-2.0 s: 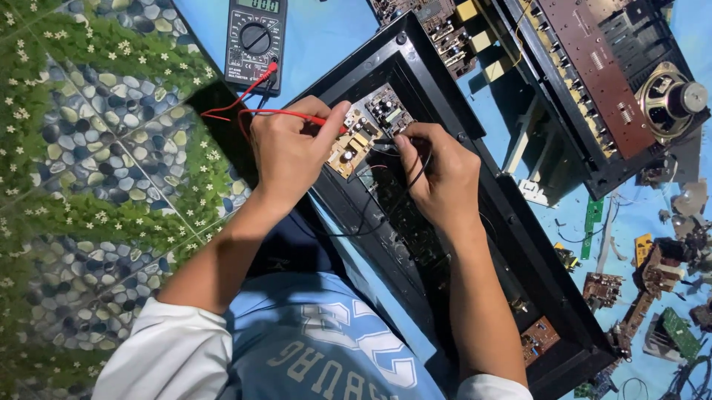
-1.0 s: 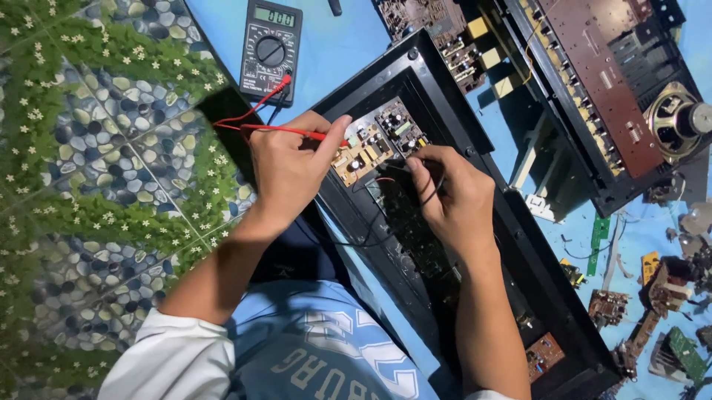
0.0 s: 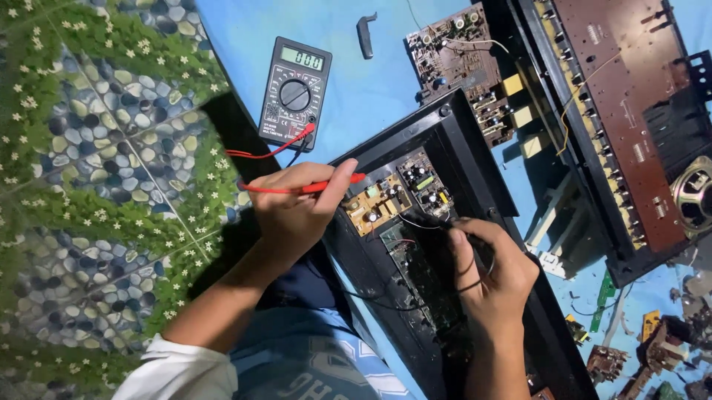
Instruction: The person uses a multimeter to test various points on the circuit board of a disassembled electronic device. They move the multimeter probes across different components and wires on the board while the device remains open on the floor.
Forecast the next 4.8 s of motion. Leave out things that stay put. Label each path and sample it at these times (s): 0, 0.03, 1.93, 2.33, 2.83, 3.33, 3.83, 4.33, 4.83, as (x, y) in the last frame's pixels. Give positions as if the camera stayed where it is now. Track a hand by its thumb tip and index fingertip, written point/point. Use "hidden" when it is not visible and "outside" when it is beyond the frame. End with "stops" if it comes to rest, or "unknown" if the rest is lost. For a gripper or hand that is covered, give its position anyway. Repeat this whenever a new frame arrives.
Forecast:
red multimeter probe: (324, 186) (323, 185) (363, 223) (370, 258) (384, 267) (395, 255) (395, 248) (403, 249) (402, 248)
black multimeter probe: (447, 227) (447, 226) (458, 262) (451, 282) (450, 295) (444, 271) (438, 261) (431, 261) (430, 261)
left hand: (346, 164)/(339, 182) (347, 166)/(337, 184) (366, 213)/(350, 235) (387, 248)/(363, 272) (399, 264)/(398, 255) (412, 262)/(406, 254) (407, 258)/(409, 251) (415, 262)/(416, 251) (413, 261)/(412, 250)
right hand: (455, 233)/(463, 223) (454, 235)/(462, 226) (468, 273)/(475, 270) (455, 292)/(464, 291) (461, 299)/(461, 296) (450, 278)/(454, 277) (441, 268)/(445, 265) (434, 267)/(437, 265) (432, 268)/(437, 265)

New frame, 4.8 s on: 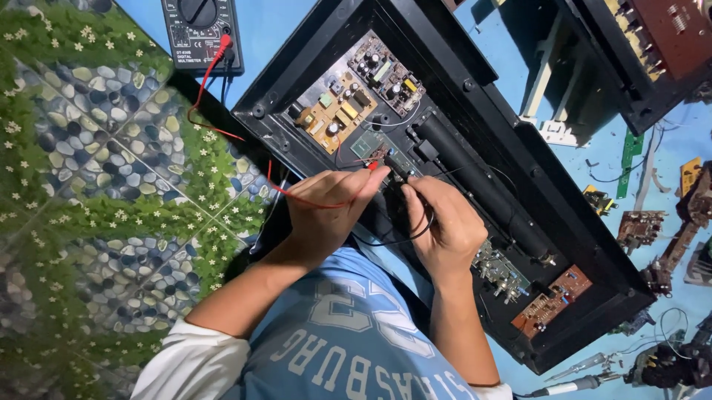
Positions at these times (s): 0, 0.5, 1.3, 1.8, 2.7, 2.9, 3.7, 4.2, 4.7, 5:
black multimeter probe: (403, 180) (403, 179) (406, 178) (408, 180) (409, 176) (409, 176) (418, 174) stops
left hand: (385, 185)/(378, 173) (384, 186)/(379, 174) (387, 178)/(385, 168) (383, 175)/(384, 165) (384, 174)/(384, 163) (384, 175)/(383, 164) (394, 178)/(390, 168) (393, 171)/(391, 161) (386, 170)/(391, 160) (386, 171)/(390, 161)
right hand: (407, 187)/(411, 183) (409, 186)/(411, 182) (410, 186)/(412, 183) (415, 186)/(416, 182) (416, 182)/(417, 178) (416, 181)/(417, 177) (428, 177)/(429, 173) stops

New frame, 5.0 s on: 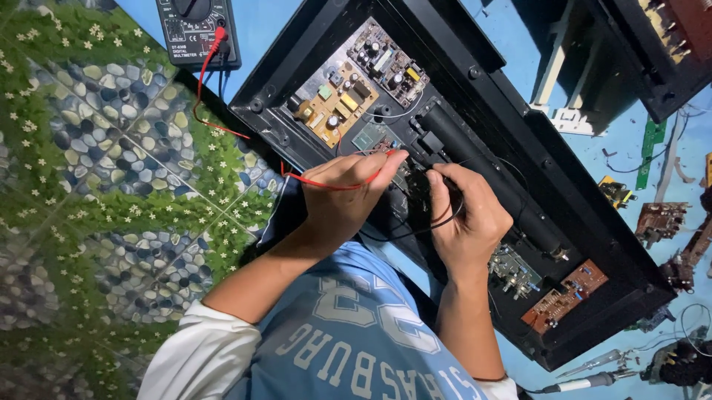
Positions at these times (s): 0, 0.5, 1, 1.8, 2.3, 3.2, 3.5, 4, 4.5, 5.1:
red multimeter probe: (376, 173) (371, 179) (373, 176) (378, 175) (376, 179) (375, 177) (376, 179) (360, 193) (334, 150) (361, 208)
black multimeter probe: (427, 168) (431, 172) (424, 171) (425, 170) (423, 171) (422, 173) (423, 172) (428, 172) (407, 146) (451, 198)
left hand: (394, 168)/(397, 157) (397, 172)/(386, 167) (398, 180)/(386, 172) (401, 169)/(389, 172) (399, 172)/(387, 175) (395, 169)/(385, 180) (397, 171)/(386, 179) (373, 185)/(366, 194) (372, 116)/(364, 141) (384, 188)/(385, 192)
right hand: (435, 172)/(437, 169) (444, 175)/(444, 171) (436, 173)/(437, 171) (434, 172)/(434, 171) (433, 172)/(433, 172) (435, 175)/(435, 172) (434, 173)/(434, 173) (442, 172)/(441, 171) (421, 144)/(422, 142) (470, 197)/(472, 196)

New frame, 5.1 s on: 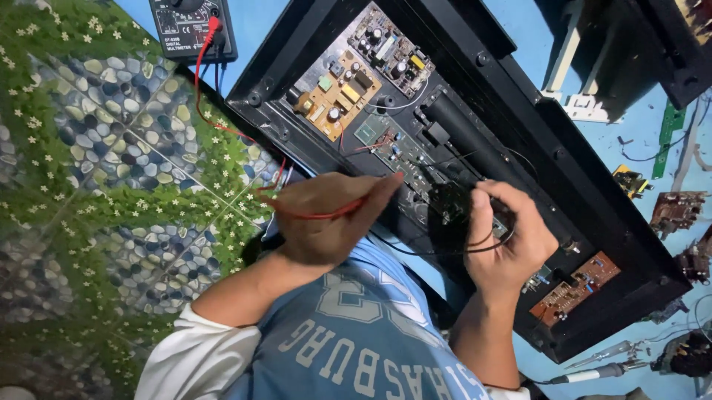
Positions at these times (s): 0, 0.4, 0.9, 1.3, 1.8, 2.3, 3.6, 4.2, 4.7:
red multimeter probe: (362, 201) (377, 178) (383, 170) (382, 171) (379, 163) (388, 159) (368, 181) (372, 179) (374, 181)
black multimeter probe: (458, 189) (440, 174) (439, 167) (439, 167) (447, 172) (448, 158) (424, 179) stops
left hand: (384, 180)/(387, 184) (408, 166)/(394, 173) (408, 159)/(408, 152) (409, 154)/(399, 161) (407, 144)/(400, 151) (411, 138)/(403, 147) (399, 165)/(385, 172) (402, 163)/(387, 177) (403, 166)/(387, 179)
right hand: (478, 188)/(480, 186) (455, 179)/(454, 176) (449, 172)/(450, 170) (448, 174)/(450, 171) (461, 176)/(460, 176) (460, 161)/(459, 160) (439, 182)/(435, 181) (435, 177)/(433, 177) (441, 180)/(440, 178)

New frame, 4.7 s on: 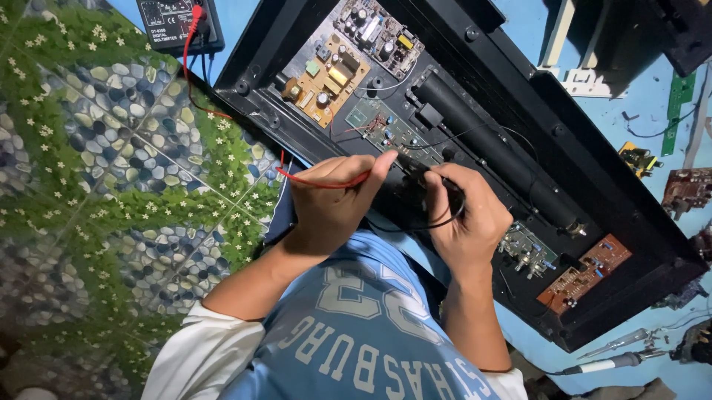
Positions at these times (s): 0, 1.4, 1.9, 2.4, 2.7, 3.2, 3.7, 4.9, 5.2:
red multimeter probe: (365, 174) (375, 171) (378, 169) (378, 170) (378, 168) (383, 170) (382, 171) stops
black multimeter probe: (421, 168) (431, 164) (433, 164) (433, 163) (434, 164) (437, 167) stops
left hand: (393, 158)/(378, 172) (406, 150)/(394, 164) (404, 149)/(390, 168) (407, 148)/(392, 171) (409, 146)/(392, 168) (410, 151)/(395, 172) (411, 150)/(396, 170) (411, 156)/(396, 174) (414, 158)/(398, 177)
right hand: (433, 171)/(432, 170) (442, 166)/(443, 164) (444, 169)/(446, 167) (445, 170)/(446, 167) (446, 170)/(446, 167) (448, 173)/(449, 170) stops

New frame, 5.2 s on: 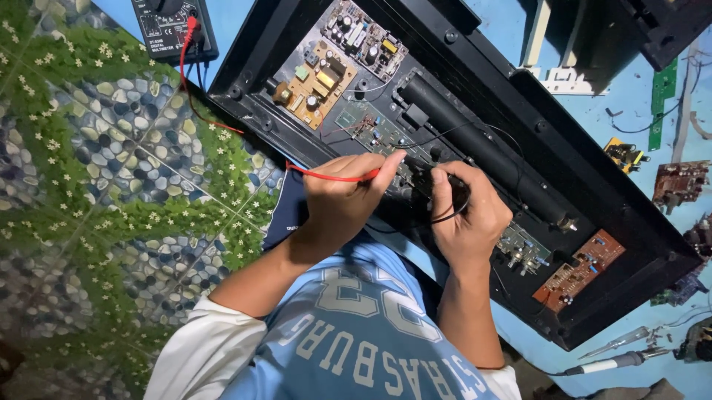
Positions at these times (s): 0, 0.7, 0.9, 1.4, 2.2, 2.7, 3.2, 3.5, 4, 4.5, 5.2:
red multimeter probe: (374, 173) (373, 172) (373, 173) (370, 167) (371, 165) (372, 167) (379, 167) (382, 167) (382, 170) (373, 166) (364, 150)
left hand: (401, 154)/(387, 174) (398, 152)/(383, 173) (398, 154)/(384, 174) (397, 143)/(384, 162) (401, 143)/(385, 164) (401, 144)/(386, 166) (407, 144)/(392, 164) (409, 147)/(396, 166) (411, 150)/(392, 171) (412, 147)/(396, 169) (390, 139)/(390, 144)
right hand: (442, 168)/(441, 167) (441, 167)/(440, 166) (442, 168)/(440, 167) (440, 167)/(441, 165) (440, 168)/(441, 165) (443, 168)/(444, 167) (455, 173)/(455, 173) (452, 177)/(451, 176) (448, 176)/(446, 176) (439, 175)/(442, 172) (435, 158)/(442, 148)

